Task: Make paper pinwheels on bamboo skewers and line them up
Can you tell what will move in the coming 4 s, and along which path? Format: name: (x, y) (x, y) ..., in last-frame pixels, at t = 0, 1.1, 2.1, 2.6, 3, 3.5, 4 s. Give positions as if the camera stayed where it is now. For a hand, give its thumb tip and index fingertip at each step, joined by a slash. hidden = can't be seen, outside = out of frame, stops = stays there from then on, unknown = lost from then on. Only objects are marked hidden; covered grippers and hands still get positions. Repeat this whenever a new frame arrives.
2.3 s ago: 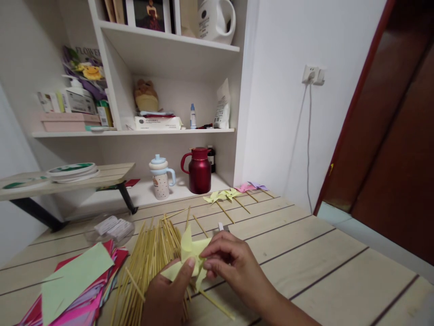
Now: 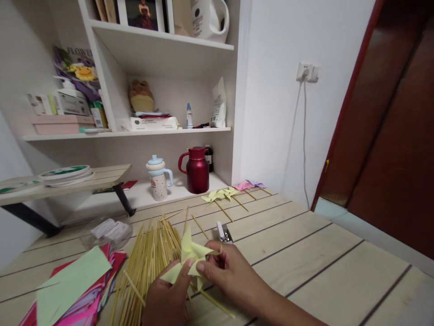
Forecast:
left hand: (194, 263)/(196, 267) (186, 285)/(190, 269) (189, 281)/(191, 264) (186, 283)/(188, 268) unknown
right hand: (199, 268)/(210, 271) (197, 269)/(199, 263) (208, 260)/(203, 266) (203, 263)/(193, 264) (197, 270)/(189, 261) (203, 270)/(188, 263) (206, 263)/(204, 267)

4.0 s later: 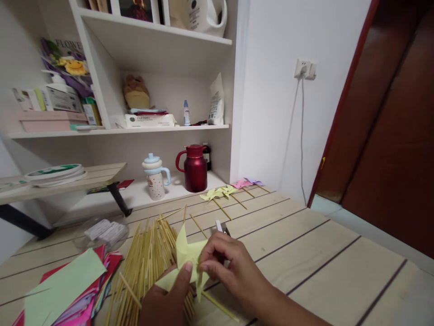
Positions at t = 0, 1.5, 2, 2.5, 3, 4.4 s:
left hand: (186, 285)/(191, 271) (191, 262)/(197, 276) (196, 263)/(199, 280) (198, 268)/(197, 274) (198, 268)/(201, 282) (192, 259)/(194, 273)
right hand: (205, 264)/(202, 269) (205, 264)/(200, 270) (201, 269)/(202, 273) (203, 263)/(207, 265) (205, 263)/(204, 261) (215, 246)/(209, 246)

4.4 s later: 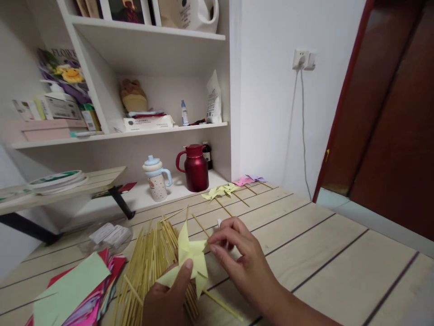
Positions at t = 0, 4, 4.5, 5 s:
pale yellow paper pinwheel: (191, 258) (214, 244) (207, 242) (204, 244)
right hand: (215, 246)/(209, 247) (214, 236)/(223, 243) (213, 241)/(220, 248) (211, 244)/(219, 251)

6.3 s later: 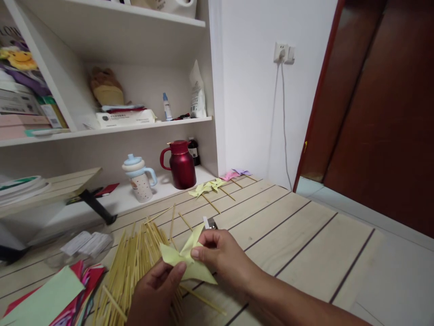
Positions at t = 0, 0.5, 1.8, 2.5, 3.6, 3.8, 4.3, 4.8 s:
pale yellow paper pinwheel: (187, 257) (186, 260) (169, 259) (166, 260) (176, 260) (177, 260) (176, 261) (168, 259)
left hand: (189, 262)/(186, 271) (191, 261)/(187, 269) (173, 259)/(171, 274) (171, 263)/(170, 273) (184, 278)/(183, 269) (182, 267)/(184, 273) (185, 267)/(184, 271) (172, 266)/(177, 269)
right hand: (193, 253)/(200, 256) (193, 256)/(199, 255) (197, 234)/(201, 230) (183, 268)/(186, 261) (187, 262)/(191, 266) (190, 261)/(193, 265) (192, 261)/(194, 267) (204, 223)/(198, 233)

